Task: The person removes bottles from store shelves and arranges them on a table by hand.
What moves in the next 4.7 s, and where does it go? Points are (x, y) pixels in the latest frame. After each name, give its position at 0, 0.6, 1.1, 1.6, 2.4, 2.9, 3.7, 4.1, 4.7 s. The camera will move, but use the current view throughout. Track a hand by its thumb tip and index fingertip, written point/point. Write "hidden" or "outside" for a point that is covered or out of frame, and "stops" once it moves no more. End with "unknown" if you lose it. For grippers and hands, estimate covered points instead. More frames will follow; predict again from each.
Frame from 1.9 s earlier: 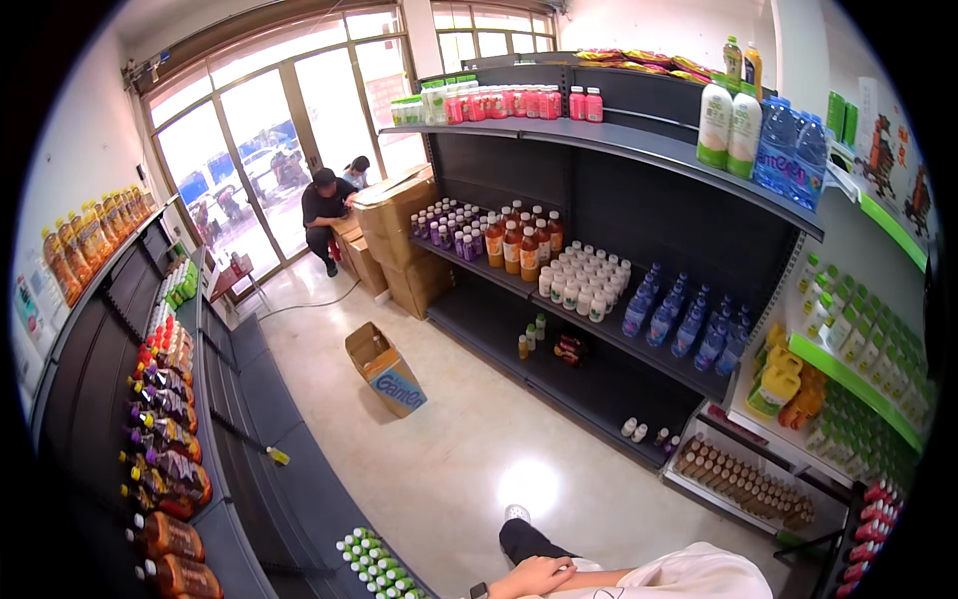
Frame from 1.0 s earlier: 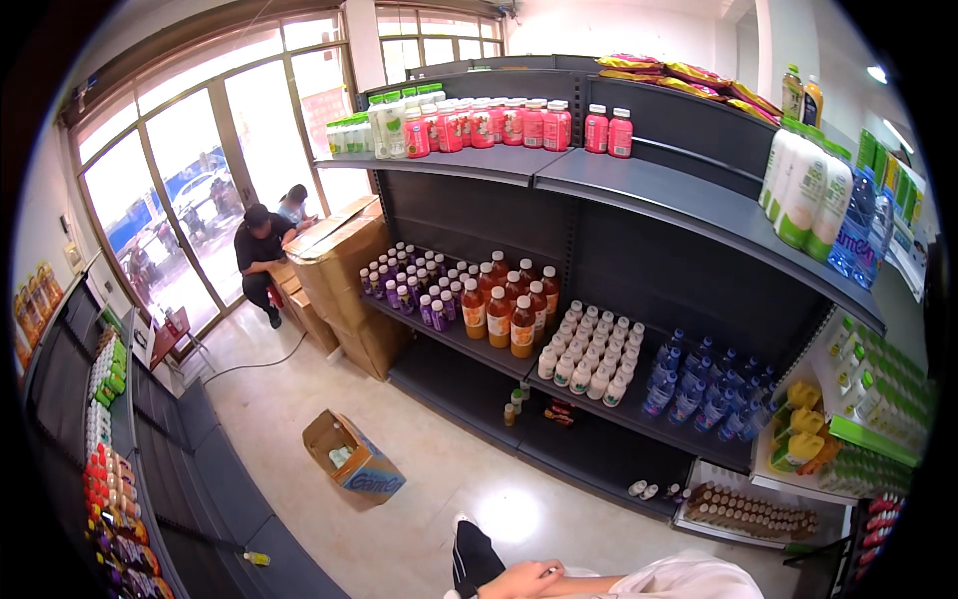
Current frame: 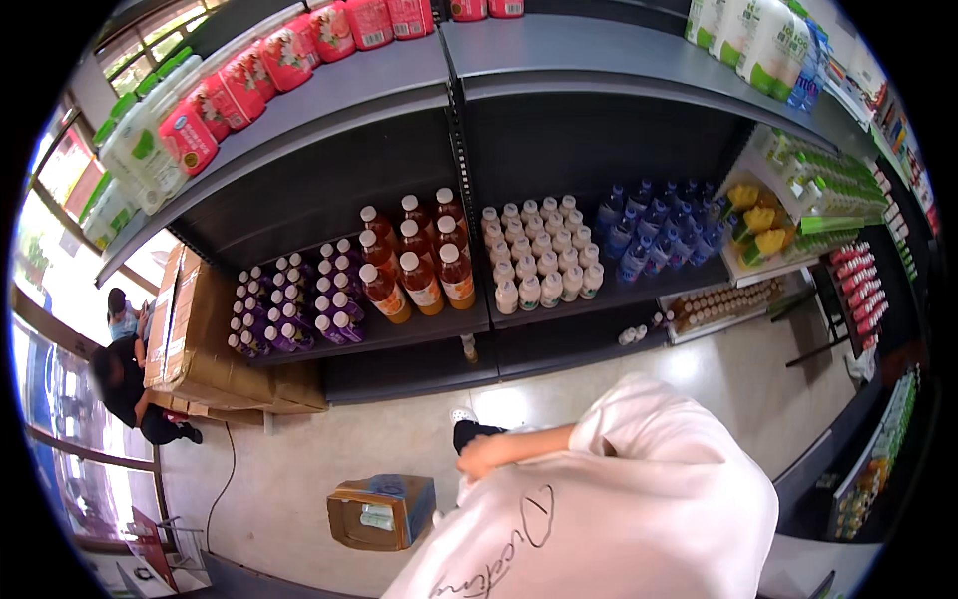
pink juice bottle with white cap: (186, 138) (186, 138) (186, 138) (186, 138) (181, 131) (197, 159) (537, 495) (656, 467) (764, 426)
left hand: (456, 597)/(468, 564) (290, 466)/(315, 446) (222, 410)/(245, 398) (193, 386)/(212, 377) (112, 336)/(113, 321) (143, 301)/(158, 283) (531, 487)/(553, 477) (649, 461)/(658, 453) (763, 422)/(763, 419)
right hand: (472, 486)/(467, 471) (409, 427)/(404, 413) (385, 403)/(383, 400) (365, 392)/(367, 387) (181, 181)/(177, 144) (194, 211)/(203, 132) (508, 490)/(555, 484) (637, 464)/(660, 462) (762, 418)/(768, 423)

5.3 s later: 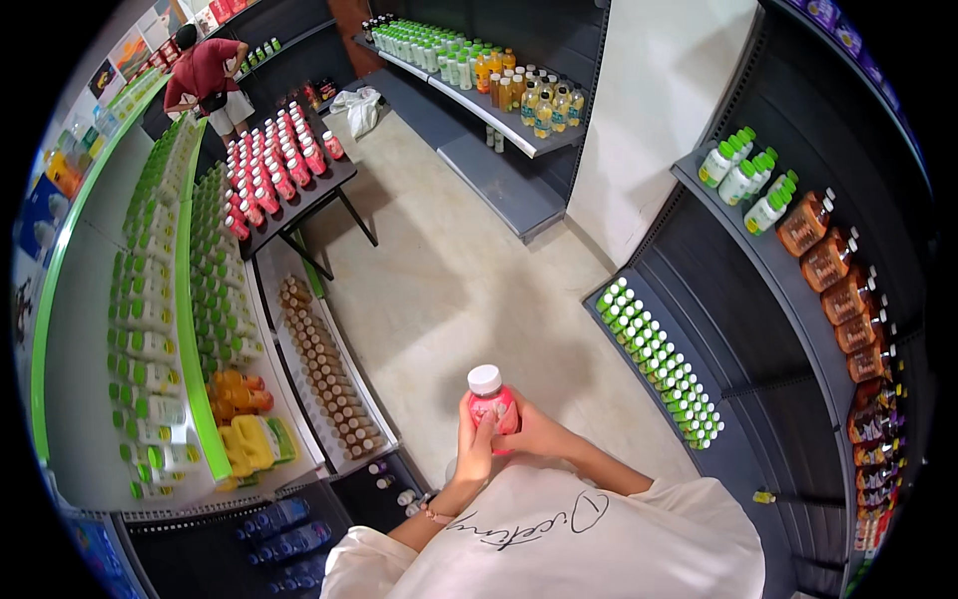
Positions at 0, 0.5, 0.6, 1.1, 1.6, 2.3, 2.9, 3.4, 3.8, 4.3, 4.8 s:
pink juice bottle with white cap: (491, 407) (475, 303) (463, 269) (417, 145) (402, 111) (400, 72) (355, 55) (324, 73) (285, 85) (261, 126) (258, 125)
left hand: (490, 409)/(480, 386) (470, 305)/(472, 297) (458, 276)/(461, 270) (415, 154)/(420, 152) (401, 117)/(405, 120) (399, 74)/(403, 78) (356, 59)/(358, 63) (326, 78)/(325, 85) (291, 87)/(283, 95) (267, 128)/(264, 140) (267, 115)/(268, 123)
right hand: (491, 442)/(487, 394) (469, 321)/(471, 297) (456, 288)/(460, 268) (412, 162)/(421, 155) (400, 119)/(404, 120) (400, 81)/(404, 83) (358, 61)/(359, 63) (327, 76)/(325, 82) (292, 91)/(286, 92) (266, 130)/(258, 130) (273, 129)/(262, 129)

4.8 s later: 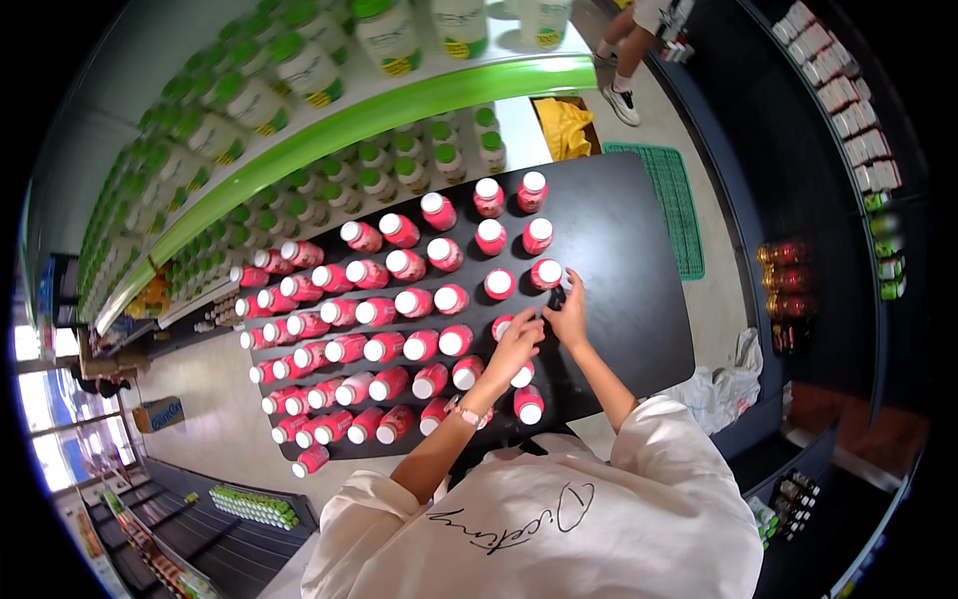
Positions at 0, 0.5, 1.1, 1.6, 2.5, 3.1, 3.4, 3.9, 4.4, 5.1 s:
left hand: (535, 326)/(532, 310) (456, 475)/(459, 460) (373, 533)/(369, 522) (290, 517)/(290, 508) (227, 477)/(231, 465) (195, 472)/(198, 466) (177, 454)/(179, 447) (145, 432)/(146, 427) (122, 403)/(124, 400) (51, 363)/(51, 360)
right hand: (545, 307)/(567, 272) (408, 457)/(396, 447) (352, 558)/(356, 550) (271, 537)/(276, 527) (309, 433)/(321, 420) (191, 470)/(195, 466) (177, 455)/(180, 452) (141, 433)/(142, 430) (125, 406)/(125, 401) (46, 364)/(44, 363)

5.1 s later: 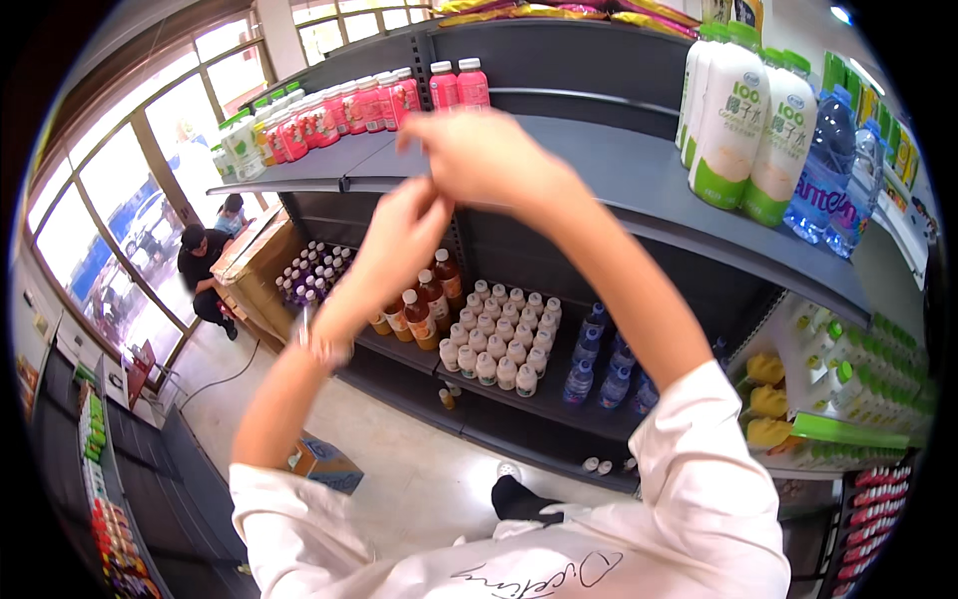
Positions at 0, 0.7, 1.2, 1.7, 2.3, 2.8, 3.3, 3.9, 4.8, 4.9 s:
pink juice bottle with white cap: (473, 85) (489, 96) (419, 94) (323, 307) (461, 595) outside outside hidden hidden hidden
left hand: (446, 200)/(453, 194) (462, 99)/(469, 95) (413, 124)/(417, 95) (303, 350)/(354, 300) (393, 597)/(529, 596) outside unknown
right hand: (432, 158)/(412, 141) (474, 75)/(481, 60) (387, 62)/(413, 59) (281, 279)/(301, 249) (392, 594)/outside outside unknown

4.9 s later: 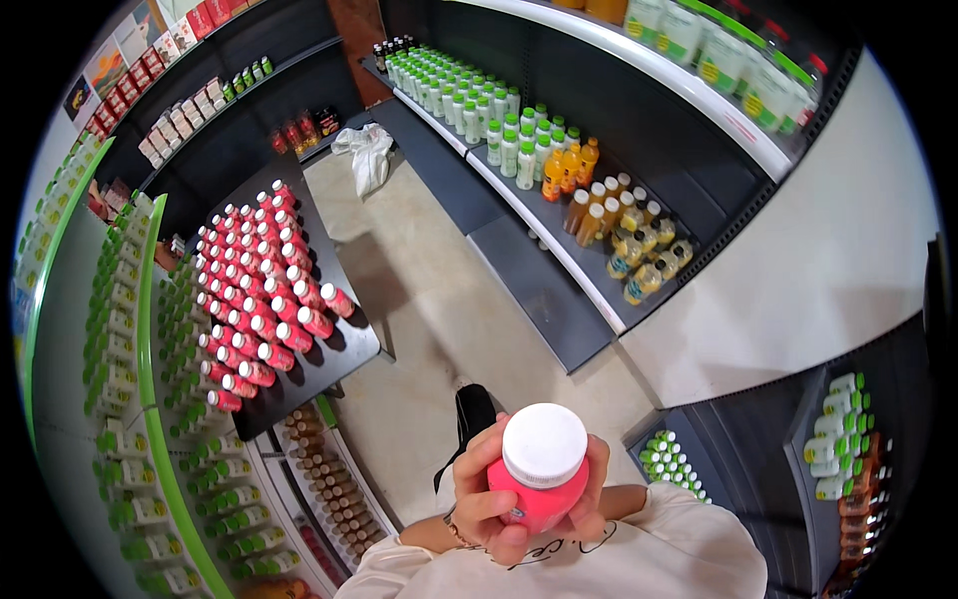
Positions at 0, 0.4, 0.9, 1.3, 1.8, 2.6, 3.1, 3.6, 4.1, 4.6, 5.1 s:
pink juice bottle with white cap: (540, 469) (393, 150) (414, 164) (355, 97) (317, 140) (241, 152) (226, 175) (232, 190) (248, 201) stops
left hand: (572, 477)/(513, 508) (421, 239)/(406, 187) (431, 199)/(418, 180) (372, 132)/(363, 133) (334, 160)/(334, 171) (259, 163)/(257, 175) (245, 175)/(247, 190) (248, 192)/(254, 206) (263, 175)/(268, 190) (376, 191)/(379, 203) (392, 195)/(391, 207)
right hand: (535, 471)/(460, 468) (447, 250)/(455, 185) (446, 189)/(431, 202) (383, 121)/(376, 131) (336, 146)/(340, 162) (270, 172)/(263, 174) (255, 193)/(244, 195) (258, 204)/(248, 210) (267, 211)/(255, 216) (298, 208)/(287, 208) (341, 232)/(329, 235)

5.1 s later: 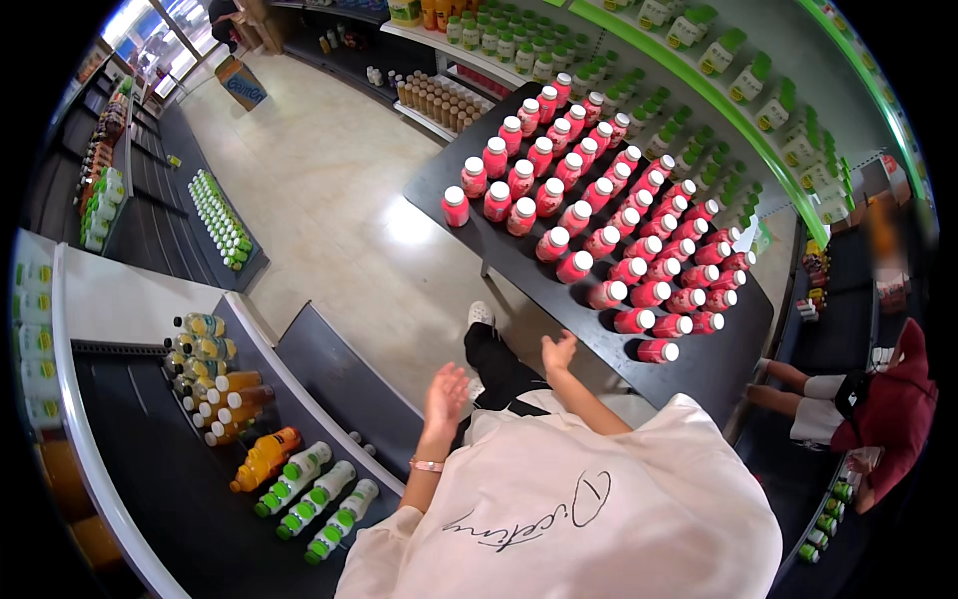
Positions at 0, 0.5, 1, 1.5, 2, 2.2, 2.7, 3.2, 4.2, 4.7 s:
left hand: (445, 371)/(452, 363) (414, 280)/(423, 280) (408, 225)/(417, 227) (349, 164)/(360, 167) (289, 160)/(298, 161) (284, 139)/(294, 141) (265, 163)/(265, 172) (255, 122)/(257, 129) (261, 34)/(266, 35) outside
right hand: (545, 337)/(566, 332) (441, 279)/(444, 278) (445, 253)/(449, 254) (458, 259)/(465, 264) (396, 203)/(404, 209) (379, 187)/(386, 193) (348, 123)/(354, 129) (324, 110)/(333, 115) (275, 24)/(276, 25) outside

